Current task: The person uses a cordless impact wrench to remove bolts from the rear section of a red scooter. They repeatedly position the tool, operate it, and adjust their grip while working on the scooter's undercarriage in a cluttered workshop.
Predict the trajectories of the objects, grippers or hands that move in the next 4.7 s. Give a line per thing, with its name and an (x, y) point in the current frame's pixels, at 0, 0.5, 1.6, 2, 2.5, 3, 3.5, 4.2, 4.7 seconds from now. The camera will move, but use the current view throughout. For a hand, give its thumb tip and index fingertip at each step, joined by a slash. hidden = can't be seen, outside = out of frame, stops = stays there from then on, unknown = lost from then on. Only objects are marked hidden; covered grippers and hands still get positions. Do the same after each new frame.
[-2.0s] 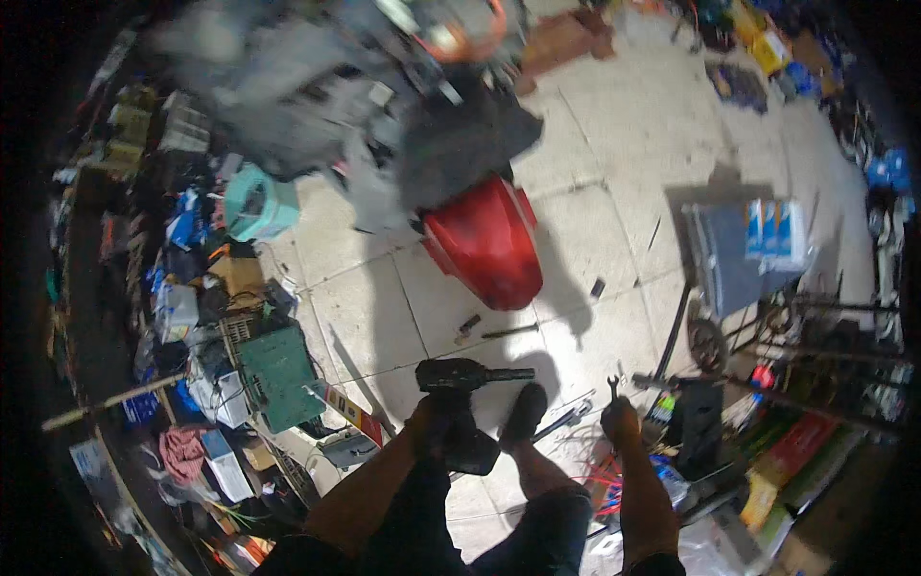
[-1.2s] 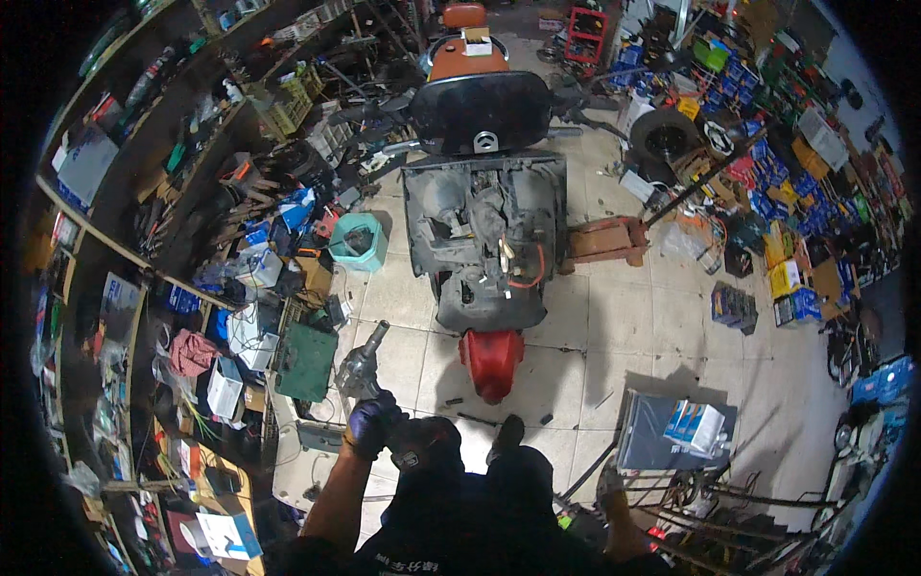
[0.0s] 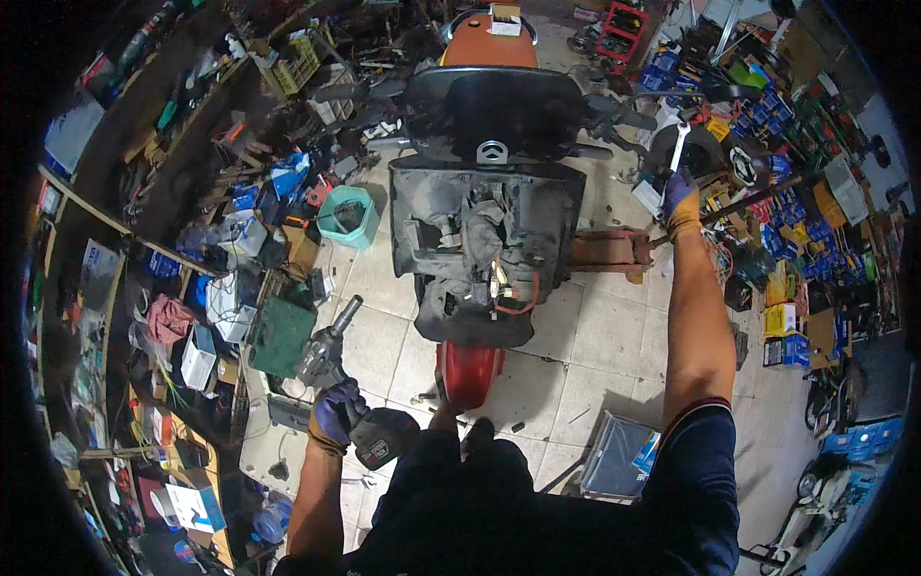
cordless impact wrench: (331, 374) (334, 380) (325, 363) (343, 290) (362, 274) (385, 256) (399, 253) (406, 245) (400, 239)
silver open-end spanner: (678, 150) (687, 158) (710, 194) (602, 266) (553, 236) (532, 205) (530, 201) (528, 194) (536, 193)
left hand: (347, 388)/(346, 391) (349, 394)/(348, 396) (338, 376)/(341, 381) (358, 308)/(347, 320) (376, 291)/(366, 304) (392, 273)/(395, 271) (411, 265)/(409, 260) (421, 264)/(422, 261) (411, 247)/(417, 249)
right hand: (673, 171)/(668, 168) (678, 179)/(671, 180) (689, 207)/(683, 211) (602, 291)/(600, 279) (571, 267)/(566, 249) (560, 228)/(559, 222) (544, 216)/(546, 221) (541, 221)/(549, 225) (550, 222)/(547, 220)

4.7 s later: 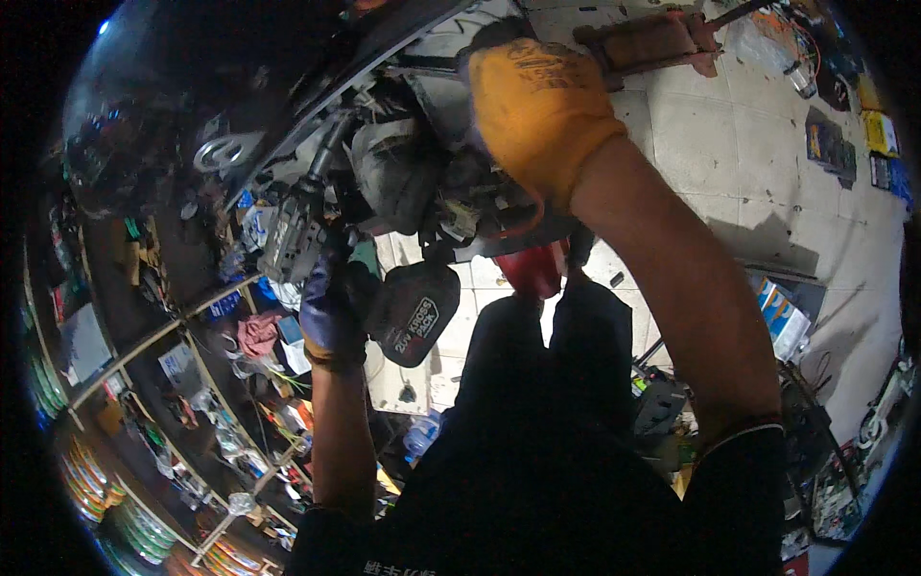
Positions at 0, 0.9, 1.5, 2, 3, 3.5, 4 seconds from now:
cordless impact wrench: (309, 245) (306, 249) (334, 233) (331, 228) stops
left hand: (322, 249)/(344, 227) (320, 267)/(352, 231) (337, 246)/(362, 215) (352, 244)/(364, 215) (348, 242)/(364, 216) (349, 238)/(365, 213) (352, 232)/(360, 209)
right hand: (485, 100)/(485, 91) (422, 123)/(429, 111) (469, 129)/(482, 124) (488, 123)/(499, 117) (489, 121)/(501, 116) (485, 134)/(500, 124) (496, 138)/(508, 132)

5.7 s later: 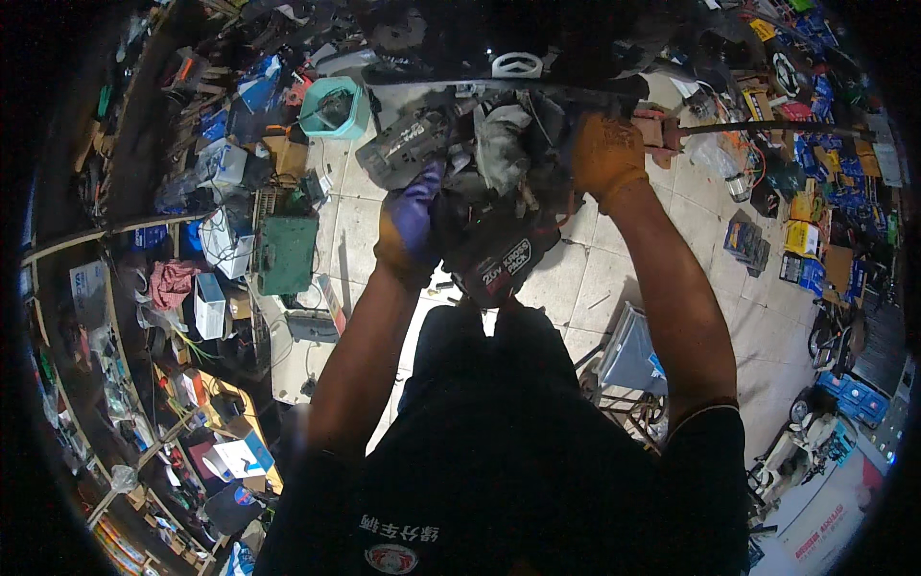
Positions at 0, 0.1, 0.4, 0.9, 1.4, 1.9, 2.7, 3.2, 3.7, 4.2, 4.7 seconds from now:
silver open-end spanner: (554, 148) hidden hidden hidden hidden hidden hidden hidden (590, 126) (763, 63) (709, 50)
left hand: (436, 166)/(460, 175) (440, 167)/(462, 173) (470, 200)/(458, 158) (445, 169)/(452, 146) (462, 181)/(464, 153) (441, 168)/(462, 157) (456, 185)/(458, 159) (447, 167)/(461, 149) (441, 170)/(453, 157) (441, 166)/(449, 158) (440, 177)/(452, 164)
right hand: (573, 155)/(584, 142) (571, 154)/(582, 137) (579, 136)/(586, 128) (591, 136)/(590, 120) (581, 146)/(583, 140) (573, 149)/(576, 143) (569, 149)/(575, 144) (573, 150)/(577, 145) (614, 161)/(613, 153) (755, 88)/(750, 76) (717, 79)/(709, 78)

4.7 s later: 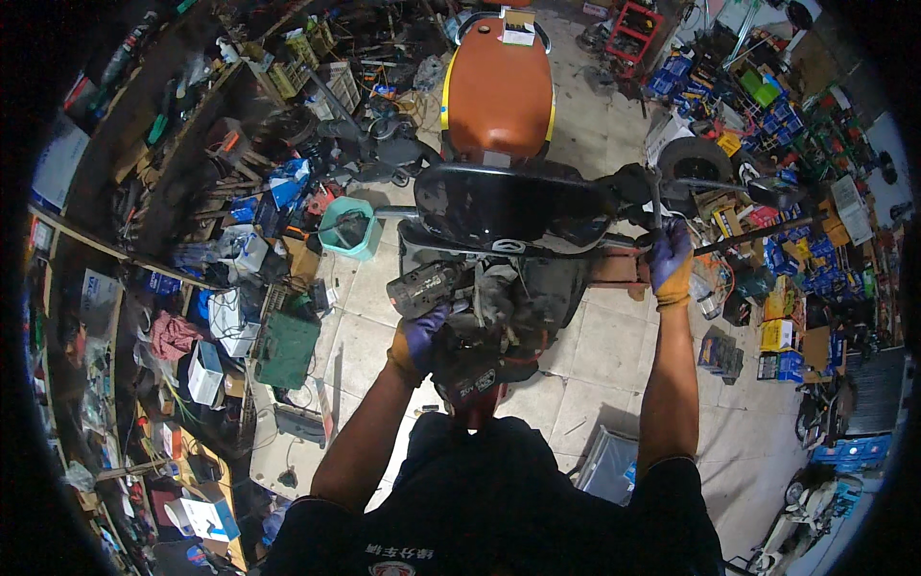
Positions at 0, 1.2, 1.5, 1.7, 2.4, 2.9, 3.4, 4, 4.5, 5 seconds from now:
silver open-end spanner: (656, 204) (551, 281) (548, 280) (547, 279) (541, 278) hidden hidden hidden hidden hidden
right hand: (660, 228)/(655, 228) (558, 304)/(562, 292) (554, 288)/(560, 286) (556, 287)/(562, 285) (542, 292)/(546, 286) (548, 291)/(553, 286) stops

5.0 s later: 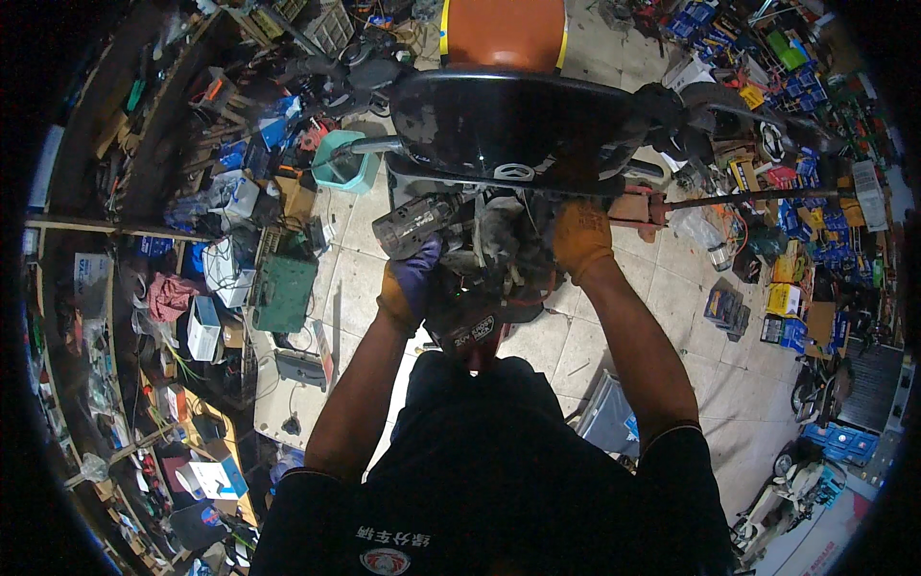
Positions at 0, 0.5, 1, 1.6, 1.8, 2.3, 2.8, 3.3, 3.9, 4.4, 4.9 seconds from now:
silver open-end spanner: hidden hidden (709, 136) (706, 145) (710, 146) (705, 139) (633, 220) hidden hidden hidden hidden
left hand: (435, 238)/(449, 232) (434, 240)/(446, 238) (436, 237)/(451, 235) (436, 239)/(447, 238) (437, 241)/(447, 238) (437, 239)/(447, 238) (436, 242)/(446, 234) (432, 239)/(438, 231) (429, 239)/(436, 230) (437, 251)/(436, 237) (440, 261)/(440, 240)
right hand: (556, 223)/(560, 220) (570, 235)/(574, 227) (706, 164)/(701, 158) (699, 165)/(687, 159) (700, 169)/(687, 160) (699, 164)/(690, 155) (634, 253)/(630, 233) (562, 222)/(565, 212) (540, 216)/(546, 192) (549, 216)/(546, 186) (547, 227)/(549, 223)

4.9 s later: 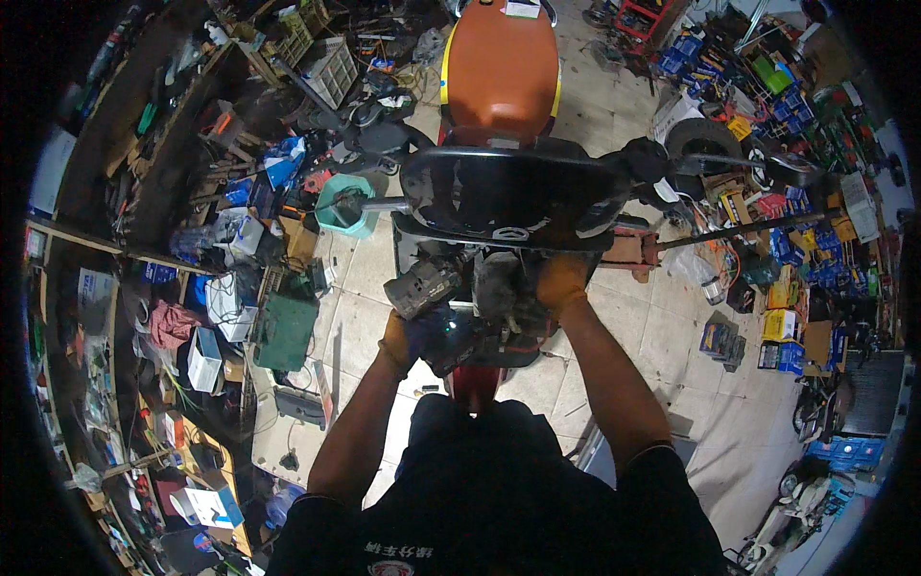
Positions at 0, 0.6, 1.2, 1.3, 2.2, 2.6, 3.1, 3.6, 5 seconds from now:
left hand: (442, 311)/(442, 290) (439, 305)/(443, 290) (428, 315)/(436, 297) (426, 321)/(432, 302) (349, 140)/(358, 135) (344, 134)/(352, 131) (340, 144)/(352, 134) (342, 157)/(360, 156) (409, 308)/(421, 298)
right hand: (543, 277)/(545, 273) (535, 279)/(539, 277) (419, 344)/(436, 300) (417, 337)/(429, 299) (414, 328)/(442, 300) (412, 321)/(424, 298) (404, 318)/(426, 294) (402, 316)/(418, 285) (514, 336)/(518, 306)

